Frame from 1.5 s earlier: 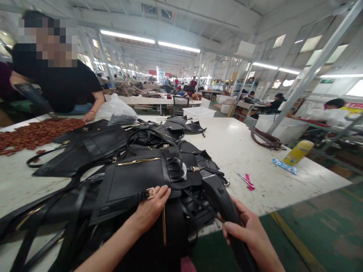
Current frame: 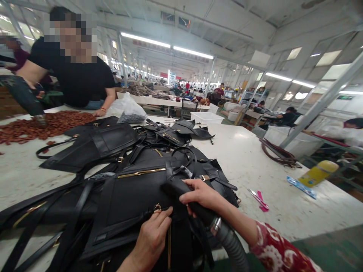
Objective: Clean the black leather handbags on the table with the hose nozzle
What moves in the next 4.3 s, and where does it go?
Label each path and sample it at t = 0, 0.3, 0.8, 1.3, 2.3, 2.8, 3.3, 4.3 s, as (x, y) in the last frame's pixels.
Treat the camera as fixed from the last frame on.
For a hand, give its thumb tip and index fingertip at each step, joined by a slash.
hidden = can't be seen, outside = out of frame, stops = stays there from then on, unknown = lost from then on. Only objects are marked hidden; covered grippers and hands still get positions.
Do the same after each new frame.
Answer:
black hose nozzle: (186, 196) (195, 172) (184, 164) (188, 217) (152, 218) (144, 197) (159, 213) outside
black leather handbag with gold zipper: (139, 196) (141, 214) (143, 220) (144, 226) (128, 244) (130, 242) (140, 250) (160, 247)
left hand: (164, 223)/(173, 223) (171, 246)/(185, 243) (177, 255)/(186, 245) (189, 252)/(193, 240) (111, 220)/(115, 206) (109, 214)/(115, 208) (107, 254)/(102, 245) outside
right hand: (181, 200)/(175, 190) (189, 172)/(188, 167) (183, 164)/(184, 163) (193, 238)/(183, 207) (160, 254)/(153, 205) (138, 215)/(142, 183) (151, 229)/(157, 193) outside

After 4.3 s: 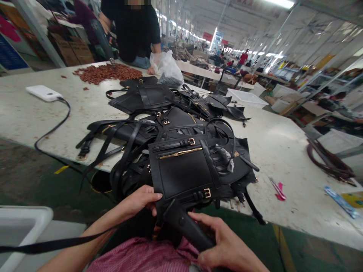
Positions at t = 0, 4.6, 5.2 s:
black hose nozzle: (186, 225) hidden (208, 178)
left hand: (163, 195)/(163, 207) (195, 165)/(193, 164) (186, 161)/(183, 162)

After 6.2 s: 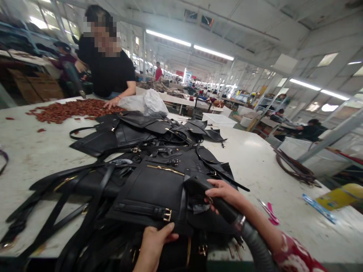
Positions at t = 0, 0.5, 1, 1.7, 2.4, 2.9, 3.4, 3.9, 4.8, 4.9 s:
black hose nozzle: (207, 191) (200, 189) (202, 203) (169, 234) (148, 226) (158, 208) (176, 172) (170, 173) (212, 229) (208, 233)
black leather handbag with gold zipper: (159, 190) (154, 189) (155, 190) (152, 191) (158, 198) (160, 199) (156, 199) (158, 204) (162, 198) (165, 197)
left hand: (176, 222)/(175, 228) (175, 224)/(175, 229) (167, 224)/(170, 224) (115, 218)/(111, 216) (123, 238)/(126, 217) (119, 218)/(126, 204) (149, 174)/(152, 167) (147, 179)/(150, 169) (168, 163)/(167, 152) (180, 171)/(180, 160)
right hand: (208, 195)/(202, 187) (196, 190)/(195, 182) (201, 215)/(202, 189) outside/(169, 219) (155, 242)/(147, 210) (162, 226)/(158, 193) (177, 181)/(171, 166) (167, 179)/(161, 165) (219, 268)/(213, 221) outside/(208, 229)

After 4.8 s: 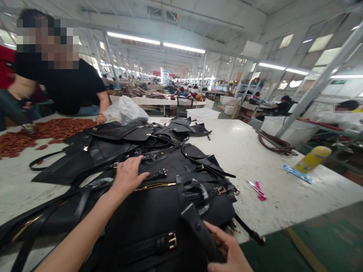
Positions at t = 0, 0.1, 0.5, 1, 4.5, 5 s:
black hose nozzle: (200, 230) (197, 236) (196, 235) (213, 181) hidden hidden
black leather handbag with gold zipper: (147, 213) (151, 211) (158, 208) (168, 210) hidden hidden
black leather handbag with gold clasp: hidden hidden hidden hidden (175, 186) (166, 195)
left hand: (149, 174)/(146, 162) (163, 179)/(162, 167) (181, 176)/(180, 172) (192, 174)/(197, 172) (169, 174)/(179, 172) unknown
right hand: (208, 270)/(200, 222) outside/(198, 231) outside/(198, 230) (215, 189)/(208, 171) unknown

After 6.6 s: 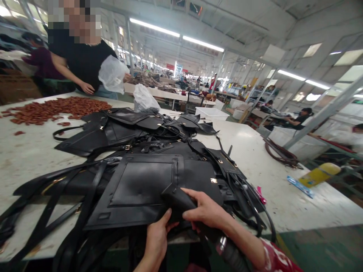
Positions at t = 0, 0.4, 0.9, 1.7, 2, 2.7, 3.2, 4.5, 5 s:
black hose nozzle: (183, 203) (188, 163) (200, 155) (193, 162) (184, 152) (169, 157) (130, 176) (122, 171) (135, 174)
black leather handbag with gold clasp: (162, 185) (156, 189) (161, 184) (162, 187) (161, 186) (153, 191) (144, 193) (144, 192) (148, 195)
left hand: (171, 211)/(168, 205) (173, 212)/(169, 208) (180, 181)/(182, 171) (178, 183)/(183, 177) (177, 183)/(182, 177) (163, 184)/(169, 177) (120, 181)/(122, 178) (118, 177)/(123, 168) (117, 180)/(120, 172)
right hand: (187, 218)/(177, 194) (186, 165)/(186, 163) (202, 159)/(198, 154) (196, 163)/(192, 162) (184, 154)/(180, 150) (167, 162)/(164, 152) (124, 182)/(125, 166) (115, 177)/(118, 161) (128, 181)/(132, 161)

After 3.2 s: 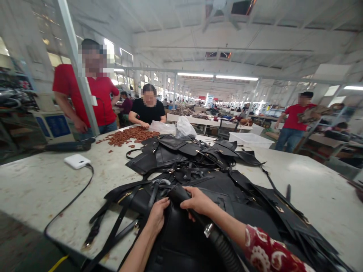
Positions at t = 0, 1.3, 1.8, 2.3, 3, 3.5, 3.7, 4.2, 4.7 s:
black hose nozzle: (185, 200) (179, 194) (191, 200) outside outside (182, 271) (194, 235) outside outside
black leather handbag with gold clasp: (196, 223) (195, 222) (201, 227) (221, 245) (220, 240) (218, 236) (219, 243) (225, 245) (224, 240)
left hand: (174, 203)/(175, 200) (173, 199)/(175, 190) (174, 202)/(175, 193) outside (158, 263)/(163, 251) (168, 262)/(172, 244) (165, 248)/(171, 242) (168, 262)/(175, 258) (165, 262)/(171, 252)
right hand: (182, 206)/(179, 188) (175, 199)/(175, 183) (187, 206)/(186, 186) outside/(206, 252) outside/(175, 253) outside/(175, 246) (194, 251)/(193, 213) outside/(192, 260) outside/(187, 258)

